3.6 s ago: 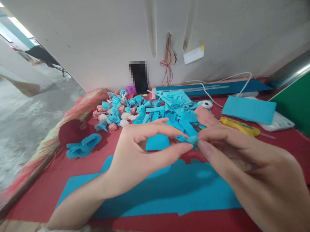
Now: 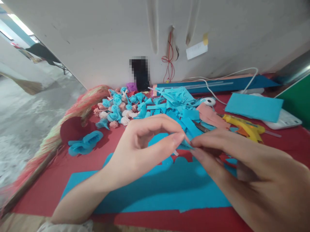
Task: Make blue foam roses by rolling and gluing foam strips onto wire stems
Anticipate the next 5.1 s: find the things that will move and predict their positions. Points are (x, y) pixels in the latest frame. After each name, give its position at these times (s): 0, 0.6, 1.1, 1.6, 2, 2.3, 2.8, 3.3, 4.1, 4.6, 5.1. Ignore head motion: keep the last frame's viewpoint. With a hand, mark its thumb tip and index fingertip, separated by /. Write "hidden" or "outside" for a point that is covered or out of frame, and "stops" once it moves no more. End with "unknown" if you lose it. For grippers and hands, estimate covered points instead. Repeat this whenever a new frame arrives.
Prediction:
blue foam rosebud on wire stem: (185, 143) (182, 145) (181, 147) (181, 146) (179, 142) (179, 141) (176, 145) (182, 144) (184, 138) (188, 136) (189, 135)
left hand: (185, 136)/(189, 151) (192, 151)/(192, 153) (190, 156)/(190, 153) (190, 154)/(193, 152) (192, 150)/(194, 146) (190, 151)/(192, 149) (193, 158)/(189, 153) (194, 158)/(192, 151) (196, 151)/(192, 144) (200, 149)/(200, 142) (198, 145)/(200, 144)
right hand: (198, 150)/(189, 158) (199, 150)/(187, 158) (198, 151)/(191, 164) (197, 149)/(197, 165) (194, 146)/(190, 154) (190, 145)/(180, 148) (190, 147)/(184, 154) (192, 152)/(187, 156) (194, 152)/(181, 153) (192, 151)/(191, 162) (193, 151)/(192, 162)

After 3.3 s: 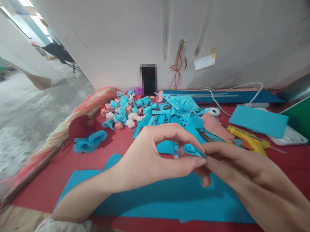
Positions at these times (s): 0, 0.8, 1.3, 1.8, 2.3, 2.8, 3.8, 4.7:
blue foam rosebud on wire stem: (193, 151) (195, 145) (200, 145) (200, 143) (202, 144) (196, 139) (198, 139) (198, 144)
yellow hot glue gun: (250, 139) (250, 139) (250, 139) (250, 139) (250, 139) (250, 139) hidden (238, 127)
left hand: (205, 165)/(203, 158) (207, 159)/(203, 152) (211, 158)/(213, 151) (210, 154)/(211, 153) (211, 157)/(208, 153) (204, 148)/(197, 162) (209, 146)/(193, 150) (207, 152)/(201, 154)
right hand: (201, 160)/(198, 163) (204, 160)/(195, 160) (203, 159)/(202, 169) (203, 159)/(203, 170) (199, 158)/(198, 169) (195, 159)/(192, 160) unknown

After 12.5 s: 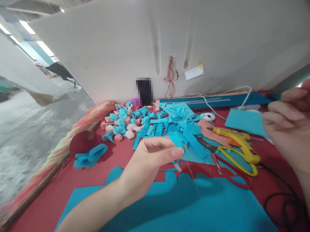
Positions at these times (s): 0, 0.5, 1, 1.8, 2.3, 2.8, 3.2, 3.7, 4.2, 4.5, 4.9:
blue foam rosebud on wire stem: (177, 142) (176, 142) (175, 142) (184, 150) (186, 152) (187, 152) stops
left hand: (185, 150)/(174, 155) (185, 149)/(174, 152) (185, 152)/(176, 156) (190, 158)/(191, 168) (189, 159)/(189, 168) (190, 159)/(192, 177) (191, 158)/(191, 177) (189, 161)/(193, 169) (190, 161)/(198, 166) (191, 162)/(199, 164) (190, 162)/(195, 169)

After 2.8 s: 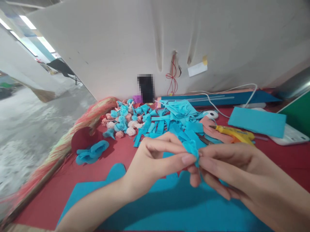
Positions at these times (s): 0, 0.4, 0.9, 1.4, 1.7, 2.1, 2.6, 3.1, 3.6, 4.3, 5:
left hand: (195, 157)/(197, 176) (196, 156)/(196, 175) (194, 159)/(199, 168) (196, 159)/(204, 164) (196, 160)/(205, 163) (194, 160)/(200, 167) (193, 157)/(194, 160) (195, 160)/(192, 158) (191, 158)/(192, 153) (196, 166)/(196, 161) (203, 177)/(205, 165)
right hand: (191, 158)/(194, 183) (194, 155)/(195, 188) (196, 164)/(199, 194) (193, 162)/(206, 195) (192, 161)/(203, 192) (194, 161)/(199, 180) (196, 160)/(191, 175) (196, 159)/(201, 188) (195, 162)/(193, 173) (191, 159)/(199, 187) (198, 164)/(201, 187)

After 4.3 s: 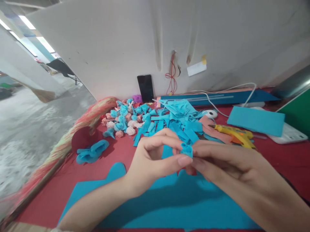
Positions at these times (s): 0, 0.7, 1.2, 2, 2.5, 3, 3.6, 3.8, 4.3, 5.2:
blue foam rosebud on wire stem: (187, 151) (189, 153) (195, 169) (188, 158) (186, 157) (186, 155) (189, 147) (195, 153) (197, 160) (195, 161)
left hand: (192, 163)/(193, 159) (198, 173)/(201, 162) (192, 173)/(212, 169) (201, 183)/(200, 150) (197, 163)/(195, 165) (192, 158)/(194, 159) (188, 151)/(190, 143) (191, 151)/(191, 147) (190, 154)/(196, 153) (186, 153)/(195, 150)
right hand: (187, 157)/(195, 183) (194, 161)/(197, 183) (195, 167)/(199, 182) (211, 160)/(206, 173) (209, 156)/(200, 168) (216, 122)/(227, 144) (191, 148)/(189, 165) (190, 152)/(191, 171) (189, 156)/(178, 164) (189, 155)/(185, 172)

